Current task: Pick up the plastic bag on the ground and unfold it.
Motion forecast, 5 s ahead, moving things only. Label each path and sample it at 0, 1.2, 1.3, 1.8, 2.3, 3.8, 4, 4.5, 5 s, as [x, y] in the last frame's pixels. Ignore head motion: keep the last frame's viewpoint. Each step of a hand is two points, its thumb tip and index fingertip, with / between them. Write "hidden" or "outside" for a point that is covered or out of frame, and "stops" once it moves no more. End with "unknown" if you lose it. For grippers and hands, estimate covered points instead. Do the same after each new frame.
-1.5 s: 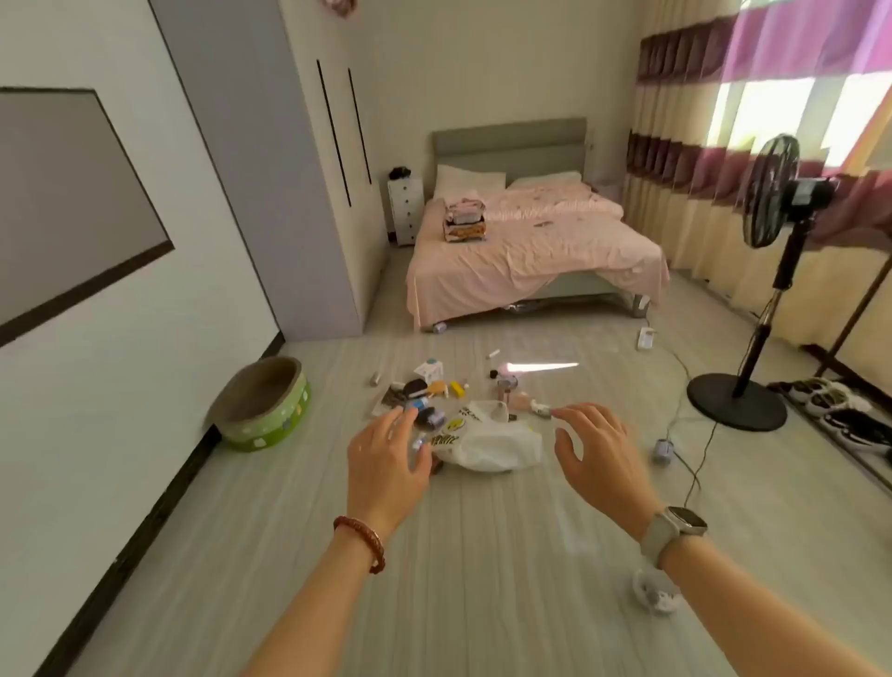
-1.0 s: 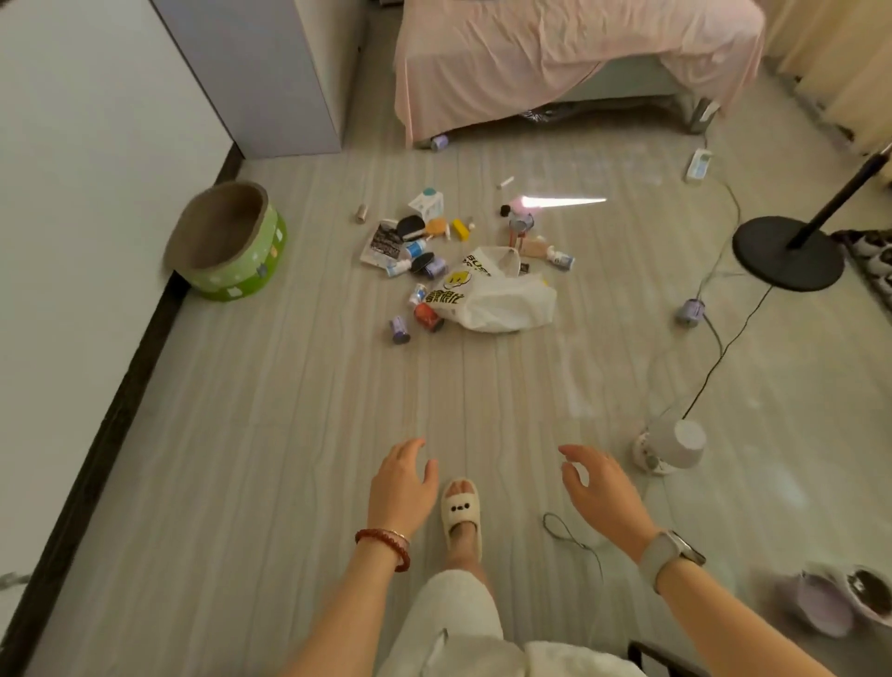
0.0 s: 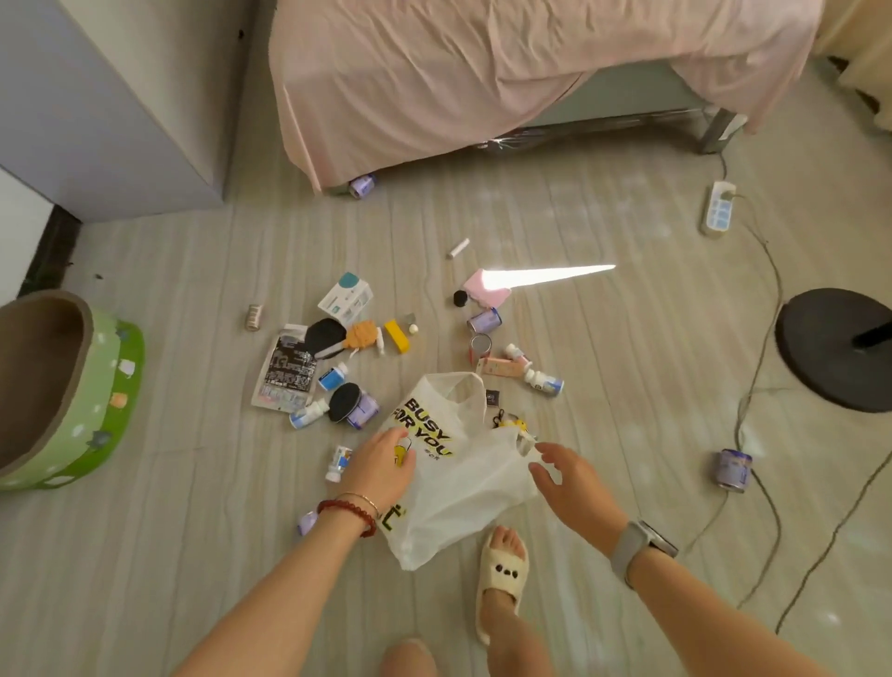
white printed plastic bag: [449, 468] [479, 449] [497, 419] [518, 332] [509, 401] [507, 434] [481, 421] [471, 430] [474, 423]
left hand: [412, 445]/[408, 427] [458, 336]/[454, 302] [477, 343]/[480, 312] [508, 376]/[501, 379] [475, 340]/[430, 309] [415, 420]/[417, 367] [413, 420]/[409, 380] [403, 380]/[399, 339] [413, 364]/[397, 385]
right hand: [531, 463]/[535, 442] [494, 348]/[486, 351] [513, 335]/[501, 333] [560, 320]/[586, 304] [596, 374]/[594, 321] [586, 419]/[581, 416] [560, 396]/[549, 391] [532, 384]/[515, 379] [537, 365]/[539, 376]

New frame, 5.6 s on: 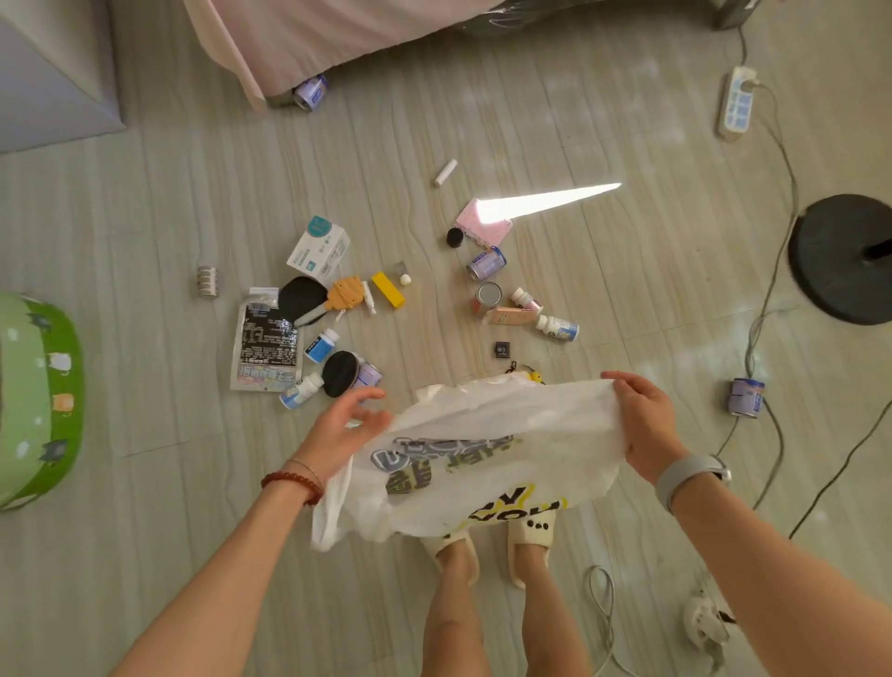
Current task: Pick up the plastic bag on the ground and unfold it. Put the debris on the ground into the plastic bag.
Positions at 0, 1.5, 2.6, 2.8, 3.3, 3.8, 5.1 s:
white printed plastic bag: [474, 458] [444, 355] [425, 345] [420, 346] [428, 357] stops
red can with silver end: [486, 299] [486, 299] [486, 299] [486, 299] [486, 299] [485, 294] [427, 327]
left hand: [398, 412]/[394, 398] [385, 353]/[393, 368] [407, 342]/[401, 334] [426, 373]/[395, 345] [425, 346]/[413, 325] [406, 331]/[394, 307] [352, 380]/[341, 373]
right hand: [614, 383]/[596, 377] [481, 301]/[479, 301] [443, 327]/[418, 312] [431, 321]/[409, 299] [444, 301]/[436, 289] [475, 295]/[482, 272] [370, 358]/[365, 353]

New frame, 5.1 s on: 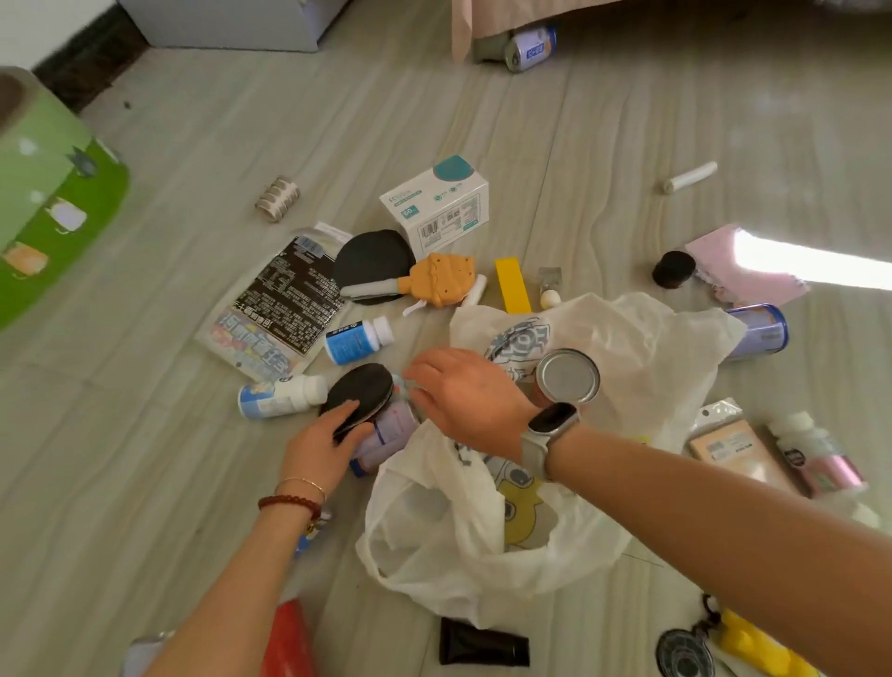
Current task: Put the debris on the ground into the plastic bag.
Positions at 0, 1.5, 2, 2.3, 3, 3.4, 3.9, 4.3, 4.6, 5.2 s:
round black zip pouch: [358, 396] [537, 473] [529, 483] stops
purple pull-tab can: [385, 434] [646, 482] [616, 426] stops
black cosmetic tube: [484, 645] [484, 645] [484, 645] [484, 645] [492, 436] [476, 454] stops
small yellow toy figure: [760, 646] [760, 646] [760, 646] [697, 589] [561, 464] [536, 483] stops
round black keychain: [686, 653] [686, 653] [686, 653] [686, 653] [686, 653] [686, 653] [639, 621] [654, 629] [523, 437] [500, 419]
small black square box: [701, 538] [701, 538] [701, 538] [701, 538] [701, 538] [701, 538] [699, 577] [726, 505] [650, 481] [518, 440]
left hand: [366, 423]/[357, 400] [540, 437]/[529, 430] [607, 634]/[627, 623] [502, 672]/[533, 664] [516, 441]/[507, 415] [692, 672]/[729, 621] [627, 676]/[655, 670] [683, 662]/[688, 622] [567, 463]/[550, 414] outside
right hand: [412, 385]/[409, 374] [629, 503]/[632, 423] [671, 572]/[663, 528] [733, 676]/[713, 625] [621, 438]/[604, 408] [735, 560]/[721, 488] [714, 602]/[706, 570] [733, 519]/[719, 504] [647, 437]/[629, 404] [696, 519]/[741, 467]

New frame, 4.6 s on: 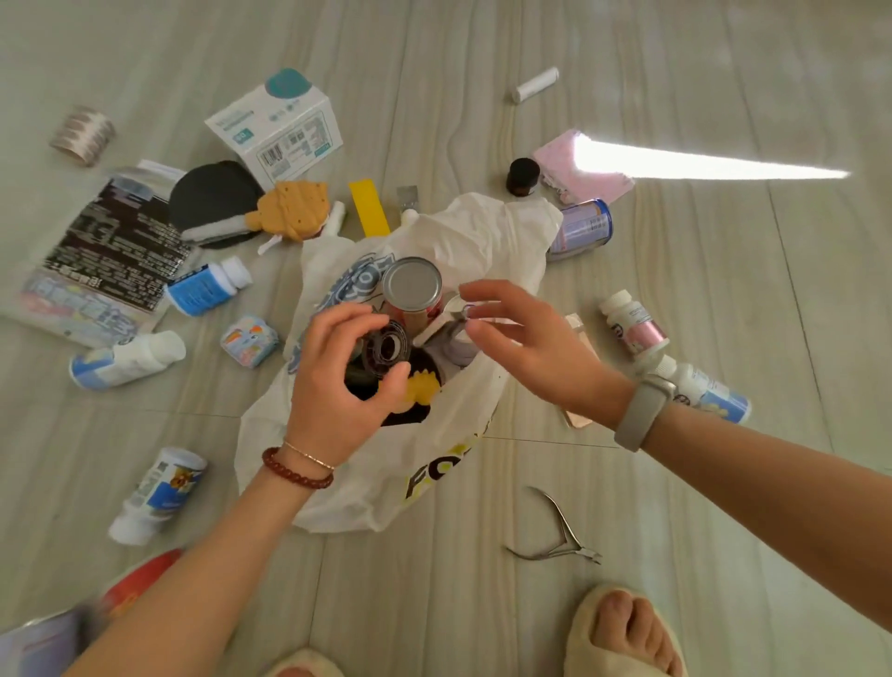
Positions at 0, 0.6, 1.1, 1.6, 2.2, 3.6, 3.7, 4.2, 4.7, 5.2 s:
white printed plastic bag: [397, 370] [397, 370] [397, 370] [397, 370] [397, 370] [397, 370] [397, 370] [397, 370] [391, 381] [382, 360]
small black square box: [501, 369] [387, 355] stops
metal cuticle nippers: [563, 539] [563, 539] [521, 503] hidden hidden hidden hidden hidden hidden hidden
flat peach packet: [581, 349] [581, 349] [580, 350] [402, 361] [374, 356] [379, 389] stops
pill bottle with pink label: [634, 324] [634, 324] [634, 324] [634, 324] [634, 324] [661, 343] [655, 304] [336, 329] [292, 322] [292, 322]
white bottle with blue picture label: [704, 392] [704, 392] [704, 392] [704, 392] [704, 392] [702, 371] [675, 342] [401, 322] [423, 355] [423, 355]
left hand: [400, 356]/[386, 315] [520, 573]/[564, 522] [513, 554]/[532, 476] [394, 398]/[363, 354] [383, 437]/[377, 434] [618, 369]/[624, 328] [602, 345]/[603, 297] [371, 353]/[345, 321] [309, 341]/[305, 360] [278, 309]/[249, 263]
right hand: [469, 319]/[455, 293] [548, 395]/[583, 345] [566, 395]/[591, 338] [447, 374]/[434, 352] [396, 388]/[396, 367] [679, 362]/[708, 328] [653, 337]/[696, 286] [395, 343]/[390, 267] [402, 422]/[377, 341] [390, 391]/[393, 384]

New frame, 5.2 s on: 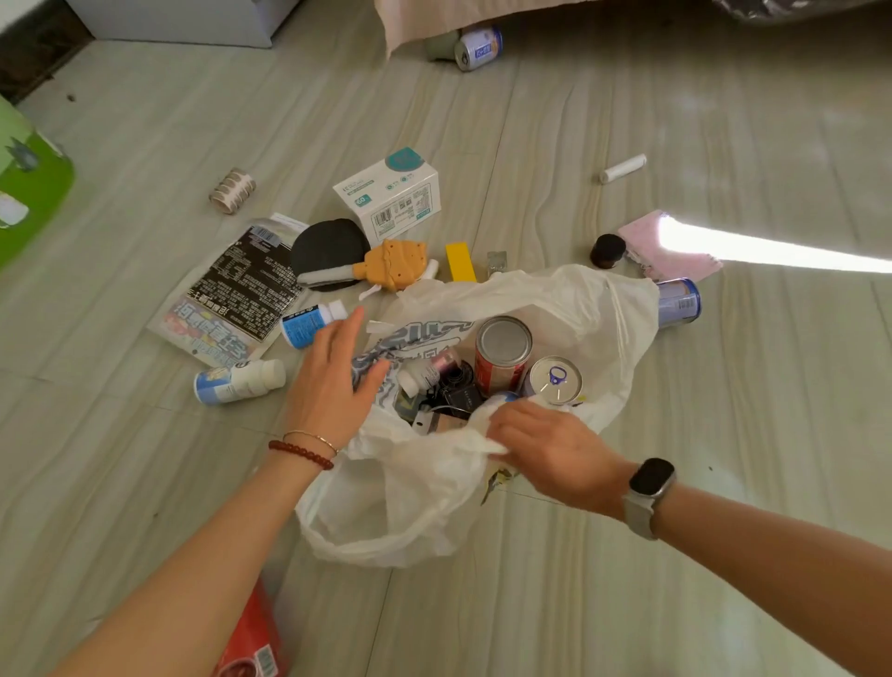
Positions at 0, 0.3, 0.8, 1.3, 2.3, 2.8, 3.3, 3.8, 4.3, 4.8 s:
white printed plastic bag: [467, 412] [477, 428] [482, 424] [482, 424] [482, 424] [482, 424] [476, 425] [482, 406] stops
red can with porridge picture: [251, 639] [251, 639] [251, 639] [244, 641] [451, 448] [437, 399] [418, 376] [421, 367] stops
white bottle with blue and orange label: [247, 503] [247, 503] [244, 511] [242, 518] [509, 395] [499, 383] [491, 386] [483, 390] stops
purple pull-tab can: [104, 650] [104, 650] [104, 650] [104, 650] [104, 650] [104, 650] [104, 650] [104, 650] [110, 644] [102, 556]
white bottle with pale blue label: [238, 381] [238, 381] [238, 381] [238, 381] [238, 381] [238, 381] [238, 381] [238, 381] [238, 381] [222, 411]
left hand: [386, 354]/[366, 311] [423, 417]/[410, 361] [292, 461]/[293, 411] [273, 593]/[222, 559] [477, 410]/[432, 382] [391, 408]/[353, 375] [369, 388]/[366, 388] [265, 440]/[263, 421] [170, 616]/[99, 597] [138, 512]/[111, 511]
right hand: [483, 444]/[483, 438] [500, 477]/[474, 450] [374, 458]/[363, 439] [264, 509]/[230, 486] [500, 407]/[505, 355] [477, 471]/[456, 405] [439, 392]/[414, 360] [378, 426]/[361, 404] [228, 434]/[206, 388] [216, 432]/[223, 388]

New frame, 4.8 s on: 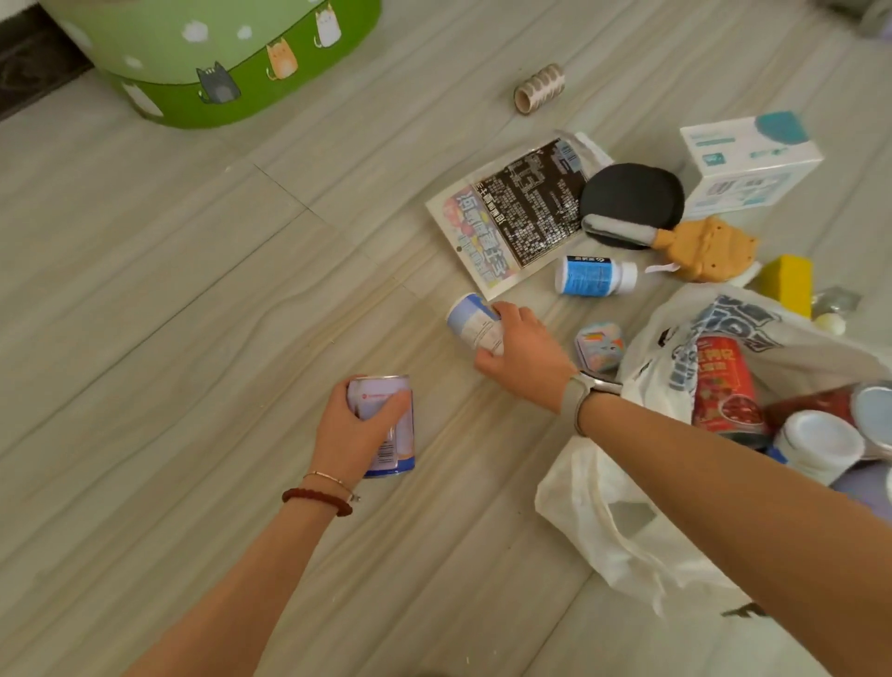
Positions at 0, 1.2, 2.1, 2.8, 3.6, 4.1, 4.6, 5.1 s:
white printed plastic bag: [725, 447] [706, 460] [714, 458] [684, 465] [667, 431] stops
purple pull-tab can: [382, 424] [758, 446] [836, 585] hidden hidden hidden hidden hidden
white bottle with pale blue label: [478, 325] [716, 483] stops
small black jar: outside outside outside outside outside outside outside [756, 429]
left hand: [404, 392]/[379, 378] [779, 404]/[722, 353] [797, 608]/[685, 562] [806, 525]/[710, 510] outside outside outside [761, 457]/[789, 417]
right hand: [481, 348]/[494, 305] [758, 563]/[734, 542] [882, 643]/[821, 574] [889, 571]/[845, 510] outside outside outside outside

